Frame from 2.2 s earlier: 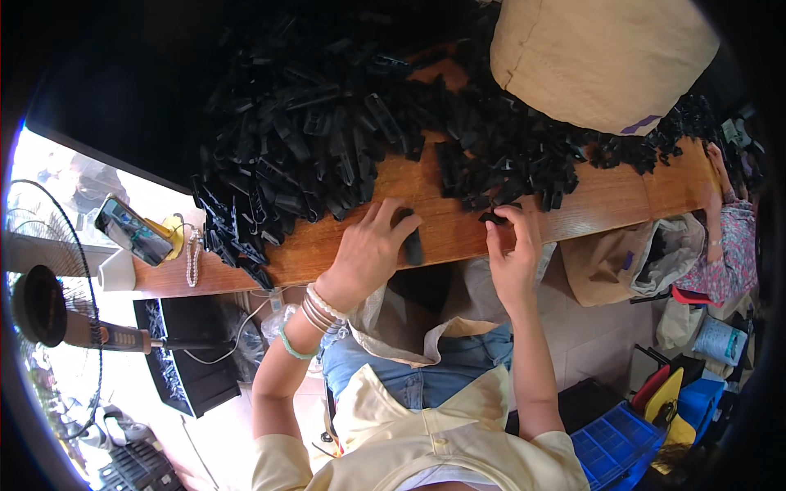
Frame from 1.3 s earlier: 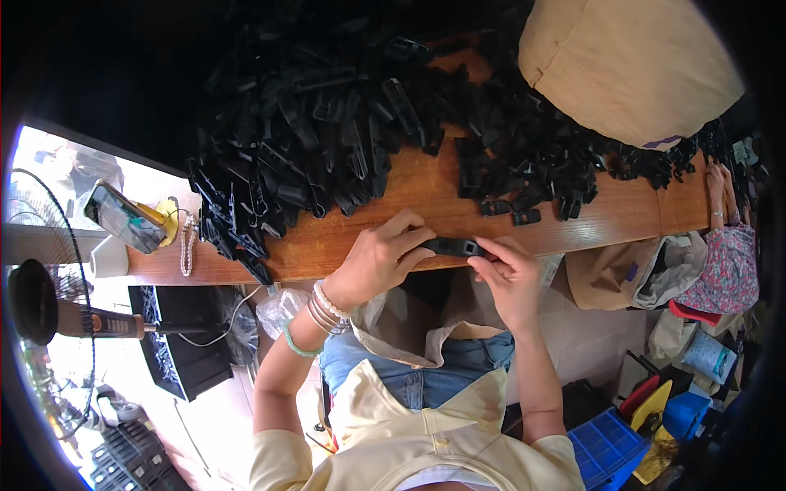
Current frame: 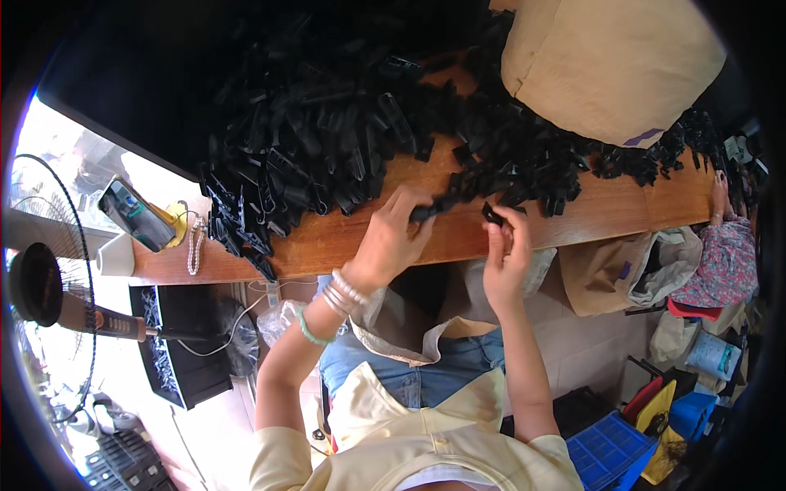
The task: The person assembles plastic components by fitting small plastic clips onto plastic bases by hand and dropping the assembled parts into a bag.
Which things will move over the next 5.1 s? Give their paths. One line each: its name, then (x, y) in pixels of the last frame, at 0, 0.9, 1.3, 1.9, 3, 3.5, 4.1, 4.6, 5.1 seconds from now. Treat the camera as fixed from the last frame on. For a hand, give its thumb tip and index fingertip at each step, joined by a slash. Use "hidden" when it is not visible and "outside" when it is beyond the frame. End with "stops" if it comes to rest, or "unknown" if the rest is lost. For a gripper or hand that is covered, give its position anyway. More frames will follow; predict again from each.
long black plastic base: (429, 210) (437, 245) (420, 255) hidden hidden hidden hidden hidden hidden
small black plastic clip: (493, 215) (460, 251) (439, 258) hidden hidden hidden hidden hidden hidden
long black plastic base: hidden hidden hidden (403, 223) (413, 241) hidden hidden hidden hidden
small black plastic clip: hidden hidden hidden (442, 212) (435, 238) hidden hidden hidden hidden
small black plastic clip: hidden hidden hidden hidden hidden hidden (469, 222) (413, 238) (407, 244)
left hand: (429, 220)/(429, 200) (422, 251)/(422, 234) (421, 266)/(416, 237) (392, 255)/(394, 238) (400, 250)/(397, 231) (381, 247)/(377, 227) (388, 258)/(386, 247) (372, 248)/(370, 232) (381, 252)/(379, 236)
right hand: (487, 224)/(490, 209) (460, 261)/(461, 242) (454, 250)/(451, 235) (433, 222)/(444, 205) (444, 245)/(437, 222) (456, 262)/(447, 246) (474, 228)/(477, 223) (414, 247)/(410, 226) (415, 252)/(410, 235)

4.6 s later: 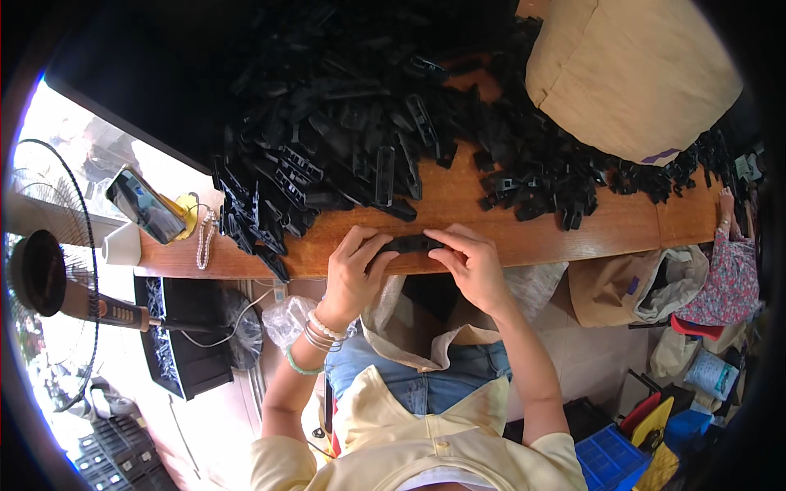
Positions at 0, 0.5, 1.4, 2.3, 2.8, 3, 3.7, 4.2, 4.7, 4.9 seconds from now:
long black plastic base: hidden hidden (412, 245) (436, 262) hidden hidden hidden hidden hidden hidden
small black plastic clip: hidden hidden (447, 223) (458, 262) hidden hidden hidden hidden hidden hidden
long black plastic base: (384, 176) (384, 176) (384, 176) (384, 176) (388, 211) (396, 207) (424, 251) (439, 246) hidden hidden
small black plastic clip: hidden hidden hidden (490, 191) (490, 191) (489, 190) (502, 207) (462, 246) hidden hidden
left hand: (388, 251)/(387, 235) (398, 256)/(397, 240) (400, 255)/(392, 238) (419, 268)/(419, 251) (376, 238)/(395, 214) (389, 243)/(410, 224) (412, 248)/(425, 228) (423, 255)/(426, 235) (440, 232)/(448, 213) (429, 215)/(458, 195)
right hand: (431, 253)/(428, 231) (431, 258)/(427, 240) (461, 232)/(457, 213) (458, 274)/(458, 252) (477, 226)/(486, 205) (492, 203)/(499, 181) (505, 216)/(510, 199) (472, 256)/(470, 239) (507, 233)/(504, 210) (495, 227)/(492, 203)

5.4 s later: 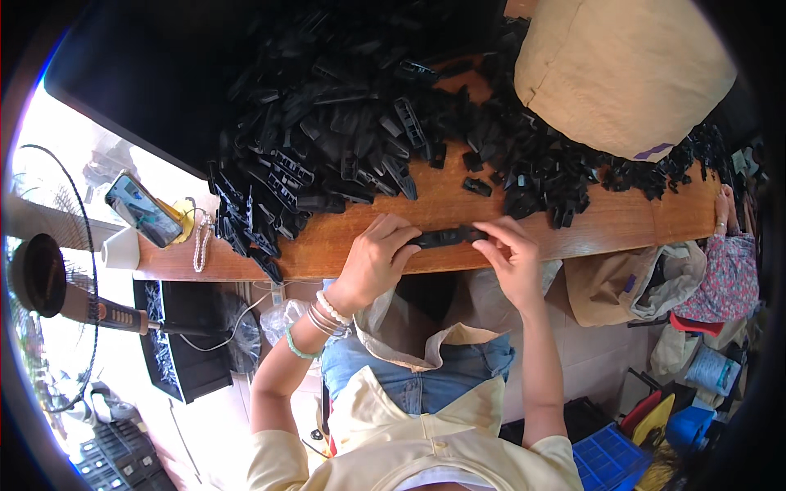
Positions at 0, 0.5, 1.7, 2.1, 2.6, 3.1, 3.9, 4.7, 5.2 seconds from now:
small black plastic clip: (473, 233) (451, 242) hidden hidden hidden hidden hidden hidden hidden
long black plastic base: (400, 176) (400, 176) (431, 247) (430, 246) hidden hidden hidden hidden hidden
small black plastic clip: (476, 187) (476, 187) (467, 236) (453, 245) hidden hidden hidden hidden hidden
long black plastic base: hidden hidden (383, 181) (383, 181) (388, 180) (429, 241) (428, 235) hidden hidden
small black plastic clip: hidden hidden hidden hidden hidden (466, 161) (455, 235) hidden hidden
small black plastic clip: hidden hidden hidden hidden hidden hidden (441, 156) (444, 161) (451, 224)
left hand: (414, 249)/(415, 230) (420, 251)/(426, 234) (424, 257)/(429, 235) (420, 259)/(421, 239) (397, 216)/(395, 190) (422, 240)/(425, 232) (418, 242)/(418, 225) (438, 234)/(432, 212) (447, 149)/(451, 132)
right hand: (476, 241)/(481, 222) (455, 252)/(452, 232) (467, 243)/(462, 218) (458, 258)/(458, 236) (496, 220)/(487, 209) (479, 167)/(468, 155) (460, 244)/(458, 226) (437, 163)/(443, 148) (453, 231)/(452, 215)

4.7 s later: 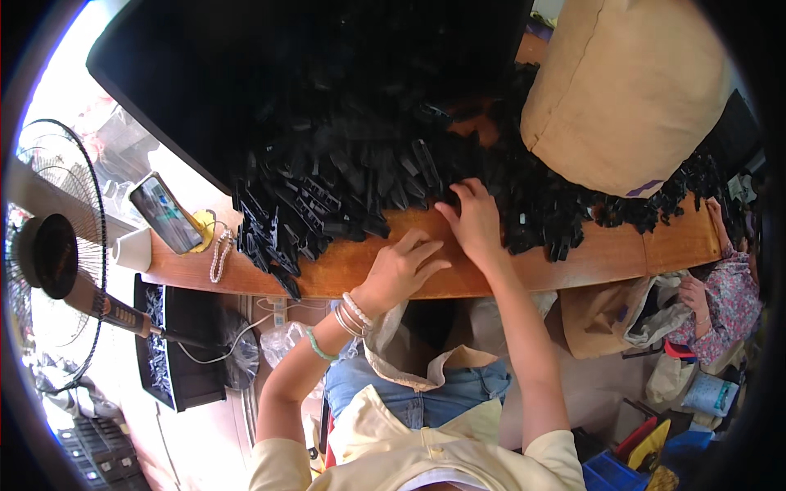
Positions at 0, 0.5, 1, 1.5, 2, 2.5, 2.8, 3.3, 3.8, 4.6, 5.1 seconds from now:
long black plastic base: hidden (457, 147) (429, 260) (430, 258) (439, 266) (432, 270) hidden hidden hidden hidden hidden
small black plastic clip: (451, 199) (454, 256) (466, 263) (471, 257) (462, 268) (447, 268) hidden hidden hidden hidden hidden
long black plastic base: hidden hidden hidden hidden hidden hidden hidden hidden (455, 218) (425, 282) (427, 277)
small black plastic clip: hidden hidden hidden hidden hidden hidden hidden hidden hidden (485, 258) (462, 254)
left hand: (442, 265)/(438, 245) (453, 188)/(458, 173) (425, 271)/(429, 250) (418, 288)/(419, 260) (428, 273)/(429, 256) (432, 280)/(431, 264) (427, 309)/(418, 259) (434, 310)/(428, 261) (457, 233)/(446, 214) (403, 293)/(403, 283) (416, 285)/(414, 268)
right hand: (444, 201)/(450, 188) (455, 263)/(456, 248) (471, 275)/(473, 257) (474, 266)/(478, 252) (466, 278)/(467, 260) (457, 276)/(456, 260) (474, 236)/(467, 218) (442, 182)/(452, 165) (516, 220)/(506, 212) (474, 266)/(474, 249) (453, 255)/(454, 240)

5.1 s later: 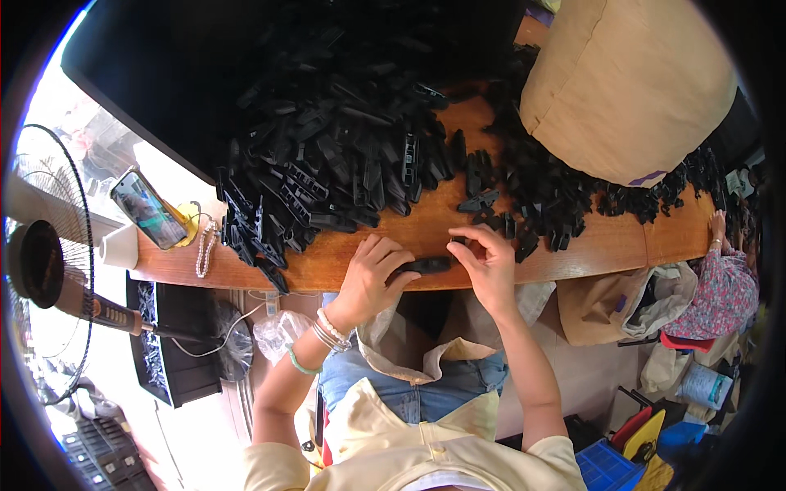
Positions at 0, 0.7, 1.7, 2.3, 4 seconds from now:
small black plastic clip: (459, 242) (464, 246) (451, 268) hidden hidden
long black plastic base: (478, 201) (478, 201) (478, 201) (477, 202) (413, 264)
small black plastic clip: hidden hidden (485, 226) (487, 225) (430, 266)
left hand: (411, 274)/(409, 257) (412, 277)/(409, 260) (409, 280)/(410, 261) (470, 214)/(464, 197) (411, 267)/(409, 252)
right hand: (449, 242)/(451, 226) (461, 250)/(453, 226) (457, 279)/(454, 258) (494, 238)/(491, 224) (437, 275)/(436, 256)

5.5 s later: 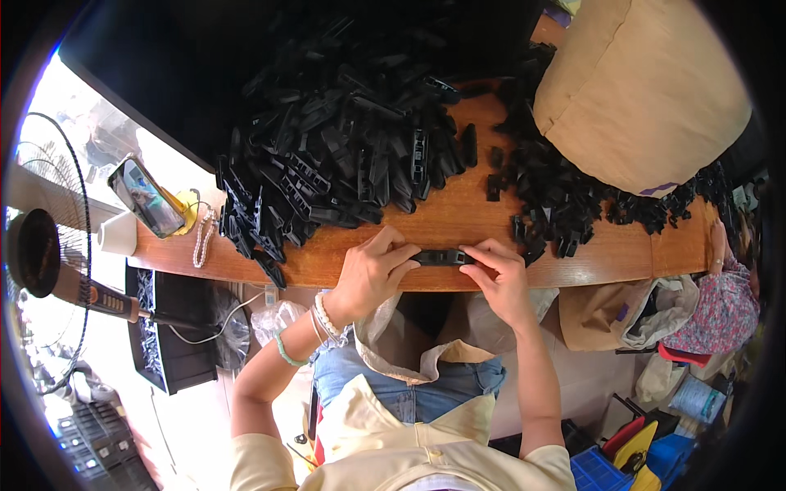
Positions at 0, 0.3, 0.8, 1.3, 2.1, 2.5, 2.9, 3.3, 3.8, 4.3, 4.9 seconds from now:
small black plastic clip: (459, 257) (443, 260) hidden hidden hidden hidden hidden hidden hidden hidden hidden
long black plastic base: (469, 145) (469, 145) (455, 191) (438, 238) (434, 266) hidden hidden hidden hidden hidden hidden
small black plastic clip: (494, 188) (494, 188) (492, 186) (481, 219) (459, 268) (445, 291) hidden hidden hidden hidden hidden
long black plastic base: hidden hidden hidden hidden hidden hidden hidden (430, 244) (433, 273) (433, 275) (428, 278)
small black plastic clip: hidden hidden hidden hidden hidden hidden (521, 243) (496, 242) (505, 252) (458, 276) (445, 278)
left hand: (411, 264)/(413, 250) (417, 267)/(420, 253) (477, 147)/(470, 133) (426, 257)/(428, 247) (419, 276)/(419, 258) (434, 294)/(436, 266) (423, 152)/(408, 150) (412, 259)/(412, 255) (422, 280)/(420, 259) (425, 283)/(424, 265) (425, 287)/(432, 270)
right hand: (462, 268)/(464, 248) (445, 271)/(444, 250) (480, 187)/(488, 178) (468, 229)/(477, 209) (464, 280)/(464, 260) (447, 303)/(444, 287) (512, 248)/(527, 232) (486, 243)/(500, 223) (506, 258)/(518, 244) (456, 287)/(459, 265) (445, 296)/(449, 275)

